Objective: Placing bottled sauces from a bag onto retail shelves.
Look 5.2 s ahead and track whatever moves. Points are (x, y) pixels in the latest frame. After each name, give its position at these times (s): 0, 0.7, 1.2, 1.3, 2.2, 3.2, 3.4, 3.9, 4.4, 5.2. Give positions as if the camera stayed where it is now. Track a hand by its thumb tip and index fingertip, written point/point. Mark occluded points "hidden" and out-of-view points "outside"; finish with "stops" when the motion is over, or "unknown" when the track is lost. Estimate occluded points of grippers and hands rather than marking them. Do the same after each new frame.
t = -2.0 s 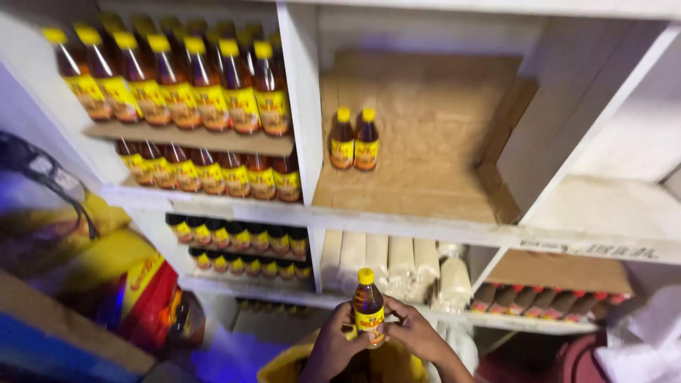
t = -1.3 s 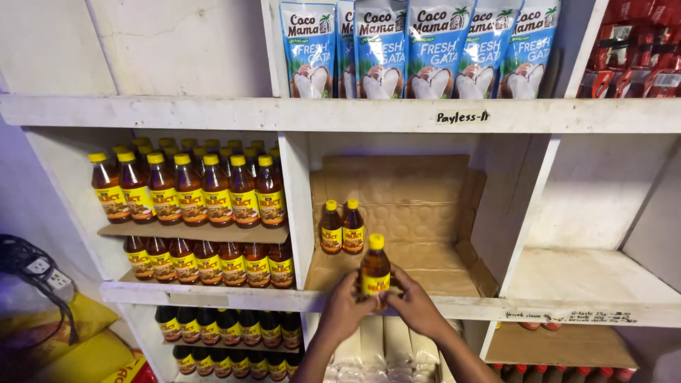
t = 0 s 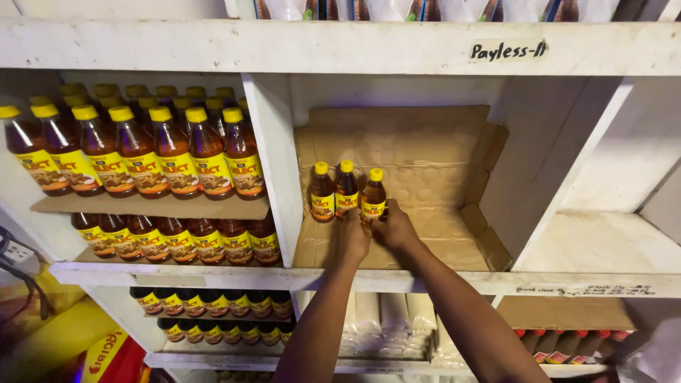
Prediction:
left hand: (365, 227)/(359, 211) (375, 241)/(367, 217) (376, 242)/(366, 217) (375, 243)/(366, 218) (376, 245)/(366, 218) (375, 242)/(365, 217) (376, 242)/(365, 216) (374, 240)/(365, 215) (366, 324)/(371, 309) outside
right hand: (370, 225)/(379, 208) (372, 223)/(379, 208) (370, 222)/(376, 209) (371, 221)/(376, 209) (371, 223)/(377, 206) (370, 223)/(378, 202) (370, 222)/(377, 202) (367, 225)/(372, 209) (374, 317)/(367, 303) outside

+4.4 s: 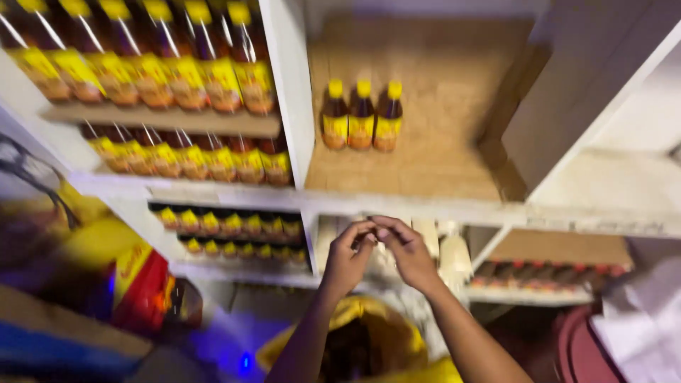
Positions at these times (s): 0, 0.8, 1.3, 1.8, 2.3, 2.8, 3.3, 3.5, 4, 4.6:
small sauce bottle with yellow cap and label: hidden hidden hidden hidden hidden hidden hidden hidden (360, 317) (367, 339)
left hand: (372, 239)/(377, 226) (361, 309)/(359, 300) (364, 328)/(363, 324) (368, 316)/(365, 315) (360, 307)/(358, 304) (365, 319)/(357, 315) (365, 314)/(355, 304) (363, 317)/(354, 306) (347, 310)/(354, 316) (368, 326)/(361, 337)
right hand: (380, 233)/(374, 220) (359, 305)/(355, 297) (361, 326)/(360, 319) (366, 310)/(361, 309) (364, 310)/(368, 307) (361, 313)/(357, 311) (359, 305)/(356, 308) (355, 310)/(350, 305) (355, 309)/(354, 308) (366, 331)/(361, 325)

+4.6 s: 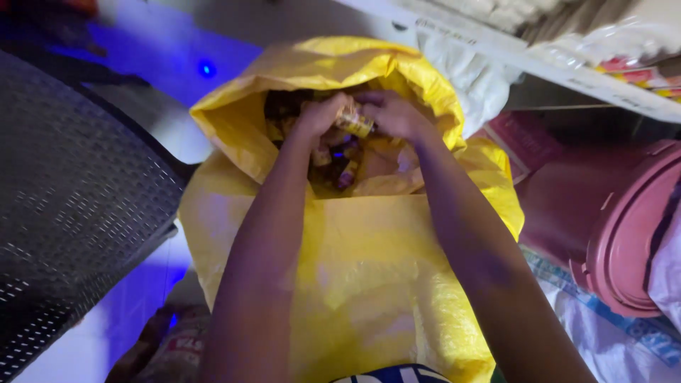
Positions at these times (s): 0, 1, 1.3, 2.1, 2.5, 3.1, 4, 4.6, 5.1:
small sauce bottle with yellow cap and label: (354, 121) (384, 142) (385, 144) (377, 143) (377, 143) (374, 149) outside hidden outside
left hand: (360, 105)/(343, 116) (369, 164)/(352, 156) (372, 173)/(352, 143) (365, 177)/(361, 143) (367, 178)/(359, 142) (362, 180)/(355, 147) (519, 40)/outside unknown
right hand: (359, 110)/(352, 101) (394, 144)/(394, 132) (381, 154)/(391, 132) (372, 158)/(383, 136) (371, 162)/(384, 136) (374, 171)/(385, 138) (595, 38)/outside unknown

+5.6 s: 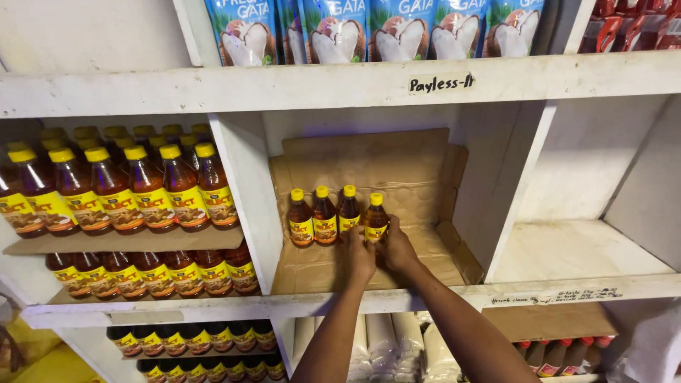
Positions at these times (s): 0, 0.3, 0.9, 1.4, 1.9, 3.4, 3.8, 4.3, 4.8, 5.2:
left hand: (373, 244)/(365, 232) (374, 250)/(369, 234) (378, 260)/(368, 233) (380, 261)/(367, 234) (378, 262)/(367, 235) (381, 262)/(369, 237) (365, 294)/(366, 275) outside outside outside
right hand: (375, 246)/(385, 216) (371, 242)/(384, 217) (370, 237)/(384, 217) (371, 239)/(385, 219) (372, 239)/(385, 220) (371, 244)/(387, 220) (378, 274)/(377, 274) outside outside outside

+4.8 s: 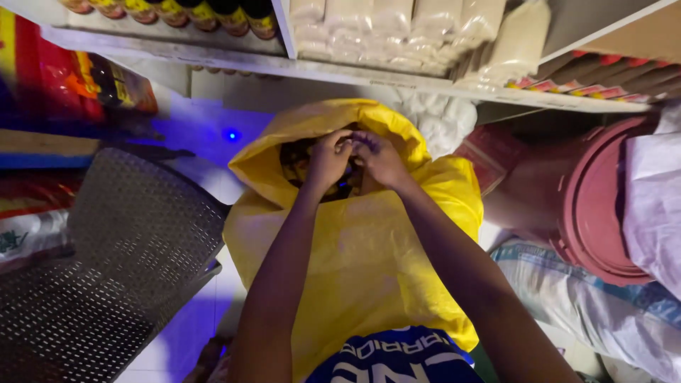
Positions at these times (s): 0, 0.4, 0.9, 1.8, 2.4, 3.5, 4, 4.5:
small sauce bottle with yellow cap and label: hidden hidden hidden hidden hidden (367, 152) (368, 170) (365, 173)
left hand: (352, 144)/(353, 134) (350, 150)/(352, 144) (337, 160)/(336, 157) (332, 147)/(331, 144) (331, 135)/(330, 146) (355, 168)/(351, 164) (363, 188)/(353, 168) (364, 189)/(349, 164)
right hand: (353, 146)/(350, 136) (353, 150)/(353, 149) (346, 161)/(346, 157) (333, 153)/(332, 156) (333, 143)/(331, 145) (370, 149)/(404, 136) (369, 178)/(363, 178) (384, 162)/(367, 173)

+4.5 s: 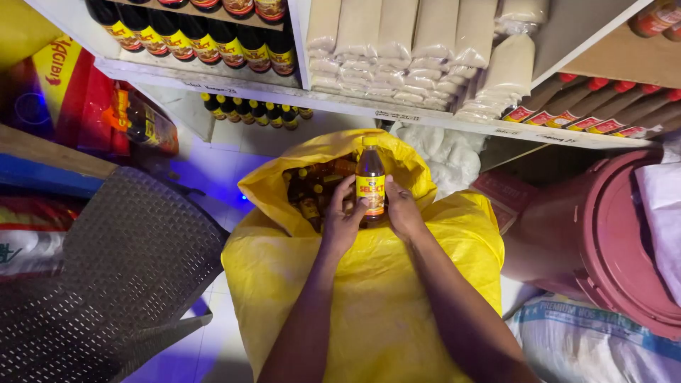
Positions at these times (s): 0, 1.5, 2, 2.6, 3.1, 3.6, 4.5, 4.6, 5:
left hand: (369, 199)/(355, 175) (362, 197)/(352, 178) (361, 197)/(351, 178) (360, 198)/(350, 179) (359, 198)/(350, 180) (360, 200)/(351, 181) (360, 200)/(351, 181) (360, 200)/(351, 180) (360, 206)/(342, 179)
right hand: (389, 172)/(372, 184) (381, 174)/(368, 182) (380, 175)/(367, 182) (379, 174)/(366, 184) (379, 176)/(367, 185) (378, 176)/(366, 185) (378, 177)/(367, 184) (377, 178)/(366, 183) (373, 192)/(369, 191)

